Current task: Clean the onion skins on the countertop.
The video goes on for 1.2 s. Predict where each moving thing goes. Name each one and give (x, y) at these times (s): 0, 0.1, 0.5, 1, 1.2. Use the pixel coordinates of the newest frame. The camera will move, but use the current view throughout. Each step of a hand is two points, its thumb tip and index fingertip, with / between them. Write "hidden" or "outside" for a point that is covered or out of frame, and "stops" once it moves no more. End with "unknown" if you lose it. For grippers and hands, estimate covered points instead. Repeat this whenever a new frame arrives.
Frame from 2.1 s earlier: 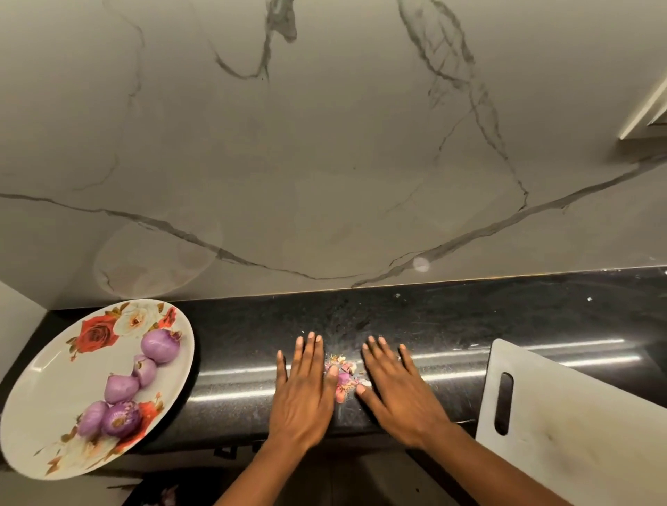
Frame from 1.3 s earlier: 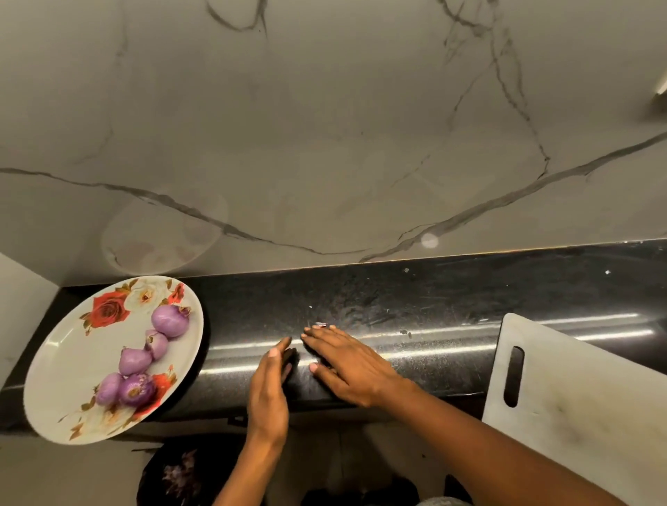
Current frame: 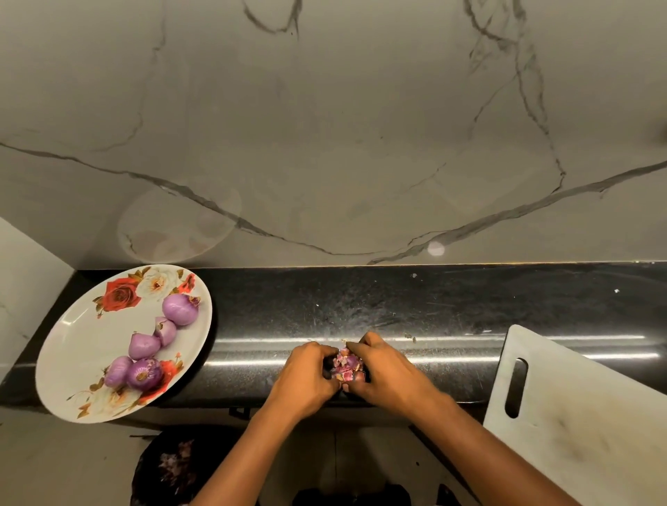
pile of onion skins: (346, 367) (345, 368) (342, 367) (319, 344) (269, 356)
left hand: (341, 380)/(343, 358) (334, 376)/(343, 363) (335, 366)/(342, 364) (314, 348)/(321, 349) (266, 361)/(271, 356)
right hand: (348, 383)/(347, 348) (344, 377)/(339, 353) (350, 365)/(342, 369) (329, 349)/(317, 355) (276, 359)/(265, 363)

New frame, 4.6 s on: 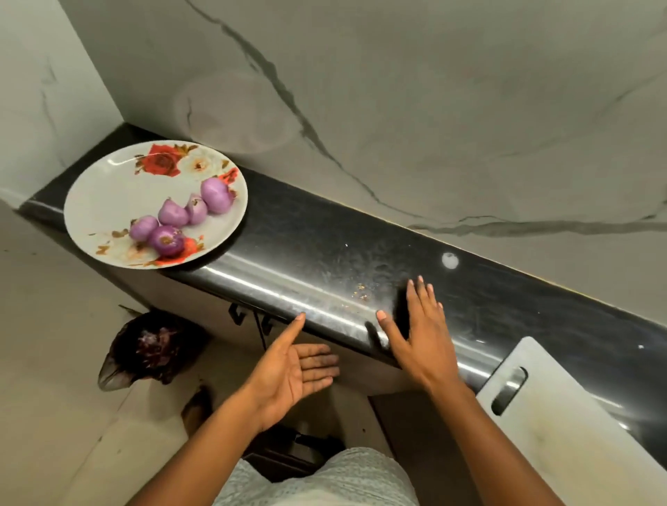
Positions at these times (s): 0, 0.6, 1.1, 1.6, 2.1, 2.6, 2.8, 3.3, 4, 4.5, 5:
white cutting board: (563, 438) (563, 438) (563, 438) (563, 438) (563, 438) (563, 438) (563, 438) (563, 438) (563, 438) (612, 498) (572, 446)
left hand: (306, 319)/(328, 350) (306, 296)/(344, 329) (285, 329)/(303, 339) (141, 360)/(172, 350) (113, 342)/(132, 332) (114, 332)/(124, 327) (116, 335)/(128, 328) (196, 296)/(219, 291) (503, 399)/(499, 383) (481, 416)/(483, 399) (444, 389)/(453, 374)
right hand: (382, 312)/(409, 280) (300, 379)/(299, 326) (276, 365)/(270, 350) (185, 351)/(180, 346) (157, 354)/(148, 353) (144, 335)/(136, 333) (134, 329)/(124, 327) (272, 302)/(257, 294) (647, 432)/(630, 407) outside outside

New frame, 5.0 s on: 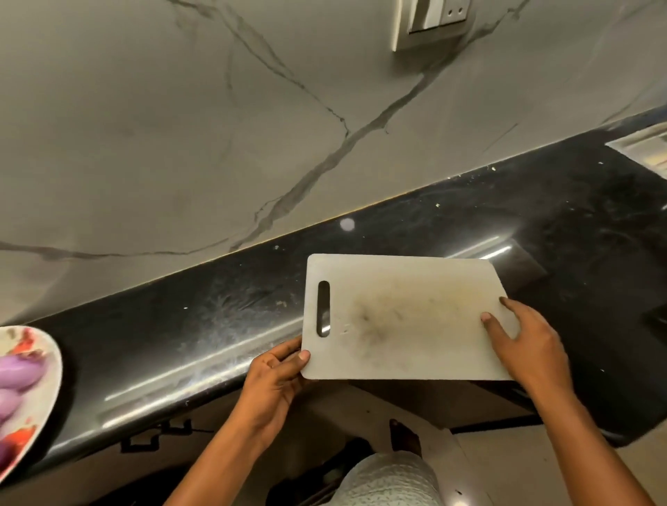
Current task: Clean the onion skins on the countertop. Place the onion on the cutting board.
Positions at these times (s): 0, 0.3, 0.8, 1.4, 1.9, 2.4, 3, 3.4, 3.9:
white cutting board: (409, 317) (305, 311) (217, 312) (226, 320) stops
large peeled onion: (19, 371) (19, 371) (19, 371) (19, 371) (19, 371) (14, 379) (15, 332) (191, 306) (203, 317)
pointed peeled onion: outside outside outside outside outside outside outside (126, 338) (176, 332)
left hand: (307, 357)/(311, 339) (208, 378)/(212, 358) (121, 392)/(122, 375) (133, 386)/(127, 375) (20, 411)/(2, 400) outside outside (127, 332)/(114, 316) (180, 328)/(164, 326)
right hand: (484, 318)/(504, 301) (390, 289)/(407, 266) (297, 284)/(312, 255) (296, 299)/(312, 276) (175, 313)/(165, 292) (30, 385)/outside outside/(4, 321) (162, 320)/(179, 292) (184, 330)/(199, 299)

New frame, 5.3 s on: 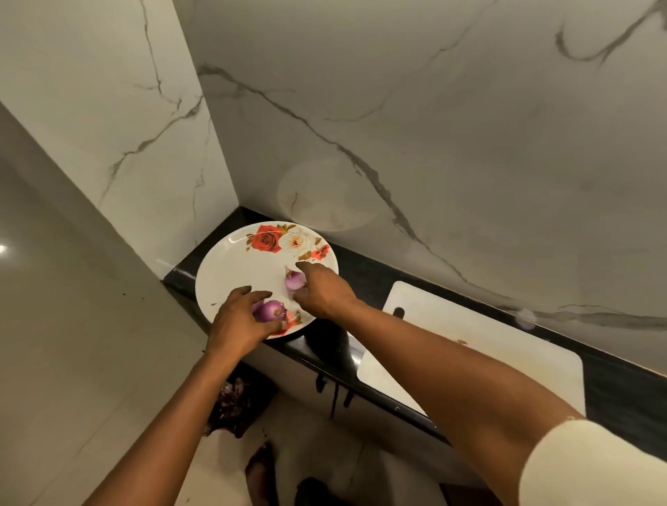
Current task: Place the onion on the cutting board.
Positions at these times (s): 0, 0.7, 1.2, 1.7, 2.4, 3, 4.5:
small pale peeled onion: (296, 280) (328, 273) (513, 334) (499, 386) (523, 390) hidden hidden
dark purple onion: (272, 312) (296, 303) (462, 336) (506, 374) (564, 386) (576, 404) (586, 424)
oval peeled onion: (256, 309) (278, 302) (443, 321) (490, 358) (531, 369) (557, 406) (560, 413)
left hand: (286, 325)/(267, 296) (309, 316)/(295, 289) (474, 358)/(464, 319) (519, 397)/(511, 355) (537, 389)/(548, 360) (554, 413)/(565, 388) (562, 420)/(562, 383)
right hand: (290, 289)/(297, 265) (318, 271)/(327, 270) (518, 327)/(517, 344) (501, 364)/(514, 377) (553, 390)/(566, 376) (558, 412)/(578, 379) (571, 405)/(583, 399)

